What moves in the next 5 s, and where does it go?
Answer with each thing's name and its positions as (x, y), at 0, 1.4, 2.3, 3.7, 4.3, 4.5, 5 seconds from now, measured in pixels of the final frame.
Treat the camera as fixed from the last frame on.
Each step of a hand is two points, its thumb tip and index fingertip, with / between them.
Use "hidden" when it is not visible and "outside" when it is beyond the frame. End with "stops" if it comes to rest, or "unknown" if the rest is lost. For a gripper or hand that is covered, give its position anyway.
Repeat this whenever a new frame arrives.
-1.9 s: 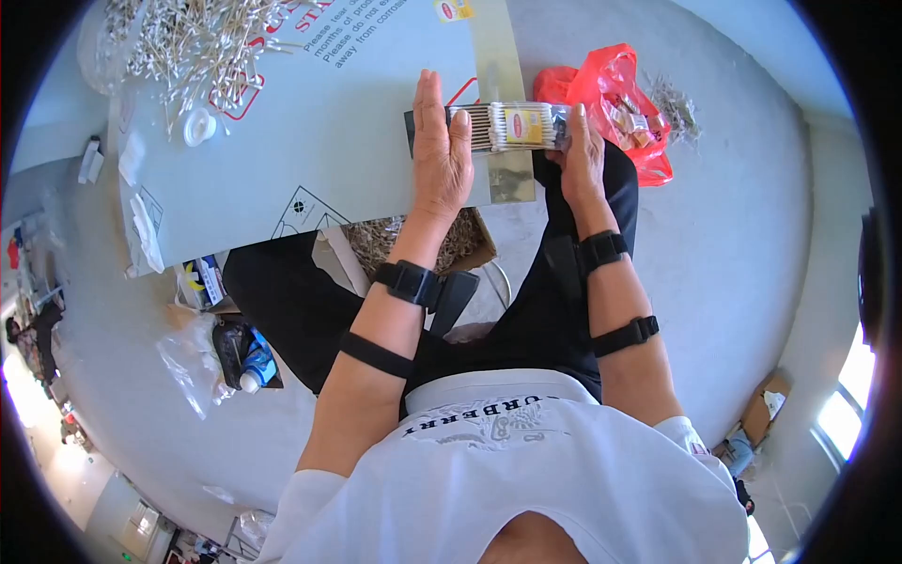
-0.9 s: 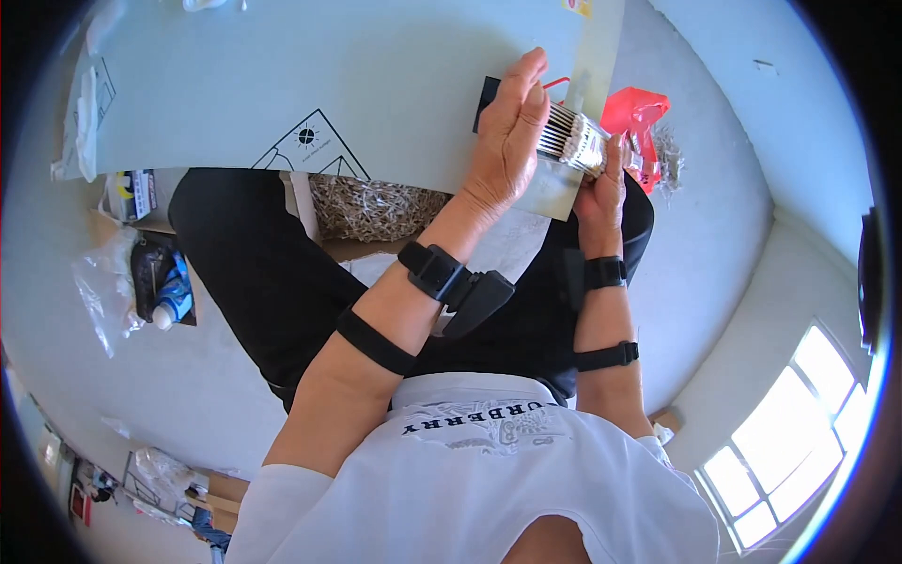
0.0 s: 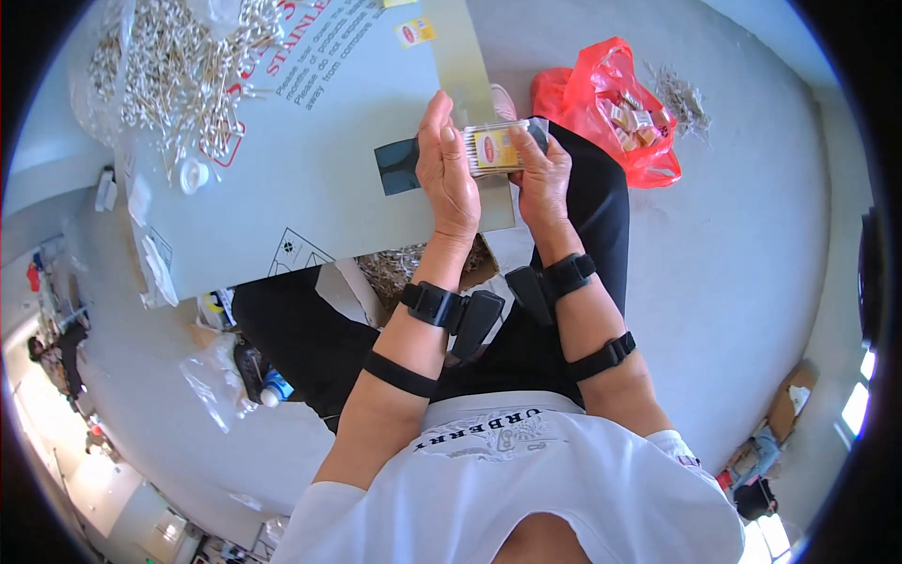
clear cotton swab packet with yellow label: (495, 147) (506, 143) (495, 146) hidden hidden hidden (536, 143)
left hand: (447, 127)/(443, 96) (453, 156)/(445, 137) (466, 149)/(461, 126) (451, 128)/(461, 125) (469, 124)/(475, 120) (469, 127)/(470, 125) (503, 179)/(490, 127)
right hand: (513, 125)/(512, 130) (491, 137)/(496, 131) (518, 143)/(511, 127) (501, 133)/(506, 128) (499, 132)/(504, 129) (497, 133)/(504, 129) (561, 165)/(590, 135)

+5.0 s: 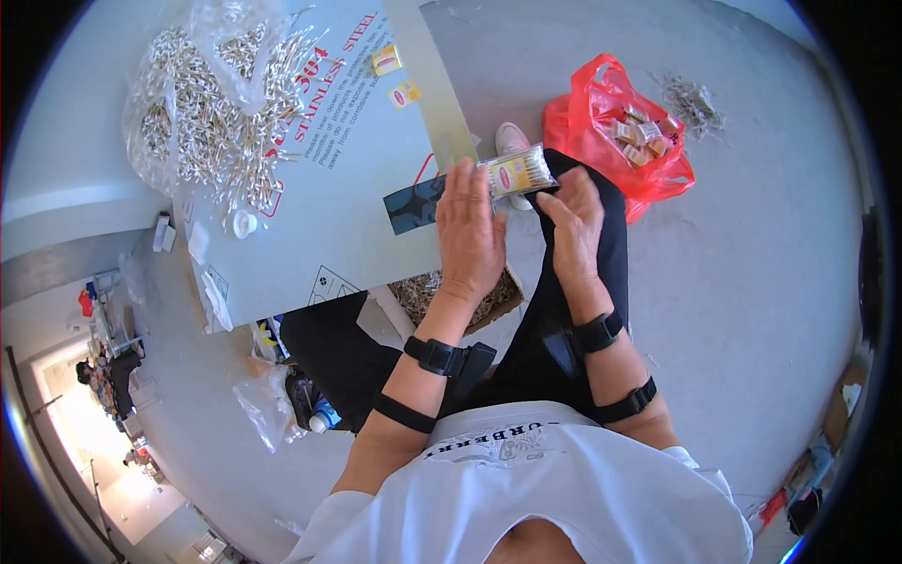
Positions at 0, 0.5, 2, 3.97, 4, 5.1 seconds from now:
clear cotton swab packet with yellow label: (516, 173) (522, 169) (524, 171) (438, 227) (437, 227) (437, 217)
left hand: (493, 210)/(471, 166) (512, 216)/(498, 166) (499, 206)/(480, 167) (427, 235)/(419, 234) (426, 234)/(419, 233) (424, 212)/(423, 203)
right hand: (548, 189)/(571, 157) (504, 171)/(512, 164) (514, 157)/(517, 153) (449, 226)/(447, 217) (449, 224)/(448, 217) (450, 215)/(452, 210)

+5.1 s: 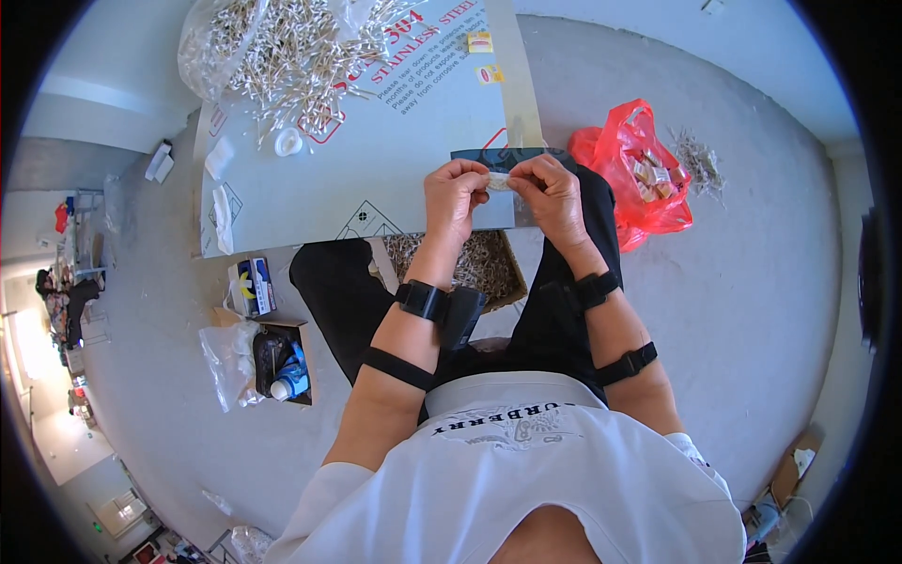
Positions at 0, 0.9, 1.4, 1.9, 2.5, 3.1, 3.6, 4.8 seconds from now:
left hand: (486, 175)/(487, 168) (507, 179)/(502, 172) (509, 177)/(509, 164) (513, 181)/(509, 166) (512, 172)/(512, 165) (513, 172)/(514, 165) (496, 165)/(493, 164) (498, 180)/(495, 171)
right hand: (511, 183)/(515, 178) (516, 178)/(522, 177) (516, 167)/(522, 166) (519, 172)/(520, 168) (521, 169)/(521, 161) (520, 173)/(522, 166) (521, 166)/(525, 163) (517, 176)/(523, 172)

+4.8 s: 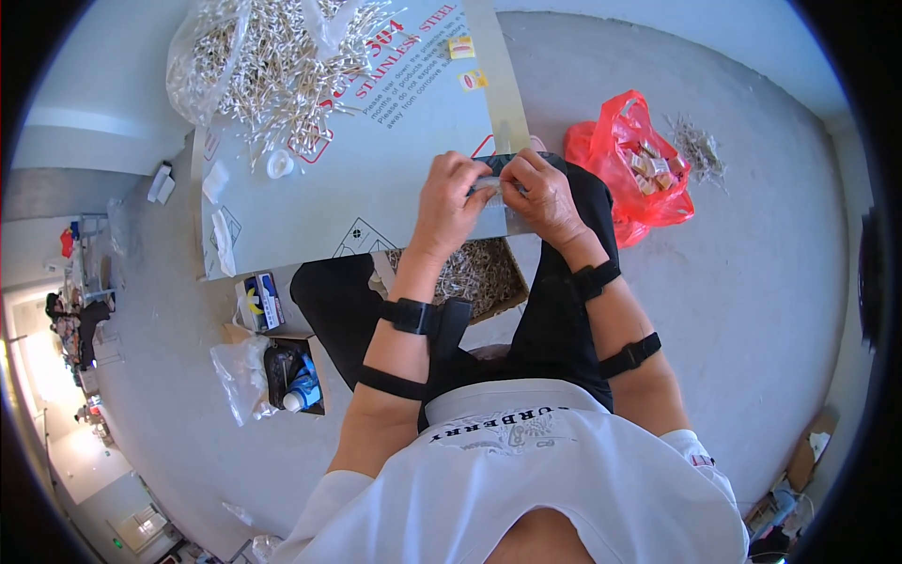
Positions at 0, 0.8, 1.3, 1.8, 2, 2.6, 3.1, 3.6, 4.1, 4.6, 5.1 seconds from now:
clear cotton swab packet with yellow label: (489, 186) (507, 190) (508, 189) (515, 197) (507, 225) (501, 247) (497, 243) (507, 235) (506, 235) (509, 237) (492, 234)
left hand: (486, 189)/(482, 180) (494, 189)/(488, 187) (494, 183)/(489, 182) (520, 257)/(483, 223) (532, 262)/(505, 197) (533, 263)/(513, 236) (535, 262)/(516, 234) (521, 264)/(498, 215) (512, 257)/(498, 223) (459, 253)/(500, 218) (504, 251)/(490, 228)
right hand: (505, 182)/(511, 178) (518, 186)/(517, 183) (519, 184)/(528, 180) (521, 211)/(508, 195) (506, 243)/(497, 219) (497, 265)/(487, 234) (493, 263)/(487, 235) (501, 252)/(495, 225) (498, 254)/(496, 224) (512, 224)/(508, 194) (516, 258)/(507, 227)

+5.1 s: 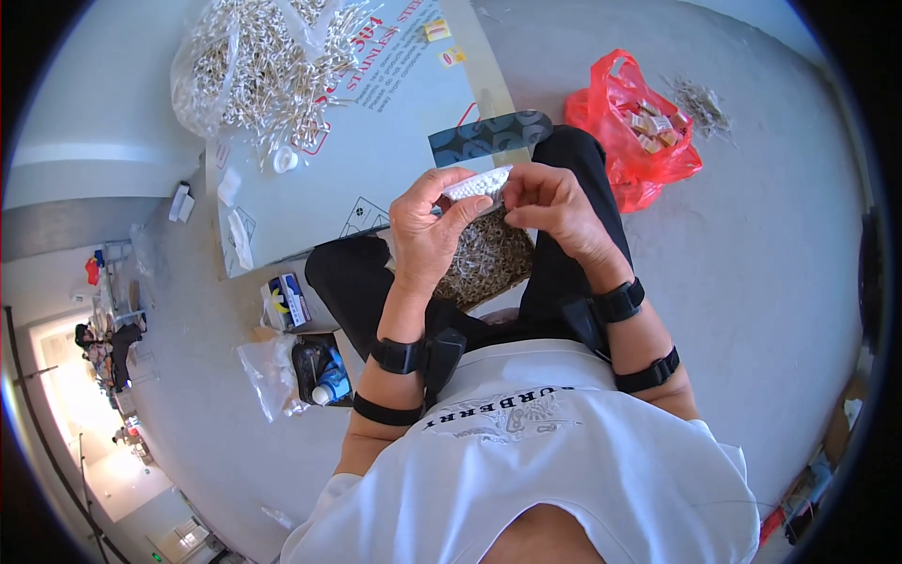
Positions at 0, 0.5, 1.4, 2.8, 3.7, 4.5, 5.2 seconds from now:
clear cotton swab packet with yellow label: (476, 186) (479, 192) (490, 169) (480, 169) (657, 99) hidden hidden
left hand: (488, 199)/(473, 181) (490, 201)/(476, 184) (483, 165)/(484, 164) (460, 172)/(458, 166) (441, 185)/(445, 177) (280, 166)/(280, 166) (235, 195)/(235, 186)
right hand: (503, 207)/(493, 180) (486, 215)/(489, 196) (494, 165)/(483, 168) (502, 163)/(505, 160) (668, 105)/(669, 104) (532, 126)/(524, 123) (459, 182)/(456, 185)

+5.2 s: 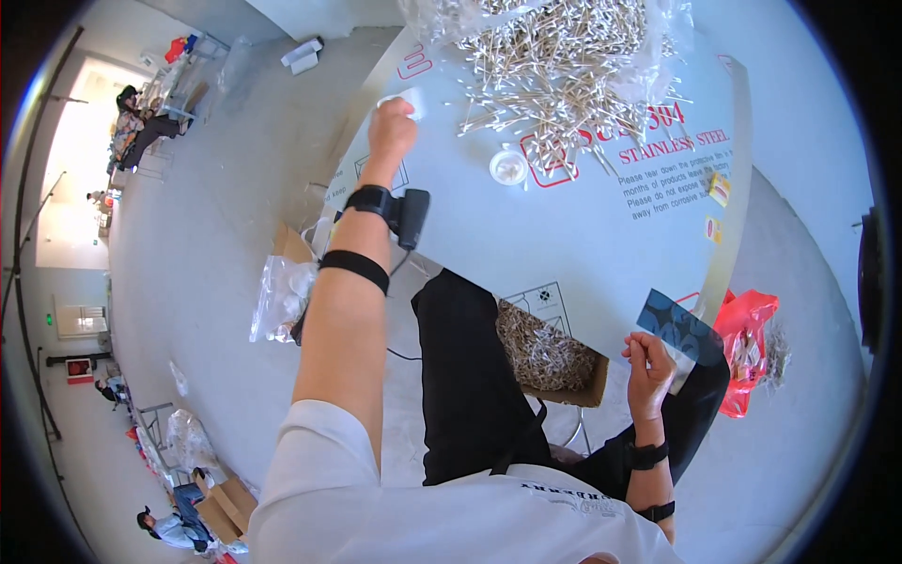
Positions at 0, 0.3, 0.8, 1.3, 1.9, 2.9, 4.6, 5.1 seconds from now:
stack of small clear plastic bags: (406, 104) (402, 109) (450, 149) (446, 150) (448, 161) stops
small empty clear plastic bag: hidden hidden hidden hidden hidden hidden (660, 329) (678, 355)
left hand: (402, 118)/(409, 109) (389, 92)/(385, 95) (454, 133)/(451, 127) (470, 180)/(444, 153) (459, 186)/(446, 172) (432, 118)/(431, 116) (659, 347)/(645, 350) (669, 346)/(663, 344)
right hand: (636, 341)/(631, 339) (618, 323)/(616, 320) (620, 317)/(618, 314) (621, 315)/(619, 310) (620, 314)/(619, 309) (618, 313)/(616, 310) (667, 348)/(666, 354) (684, 360)/(681, 364)

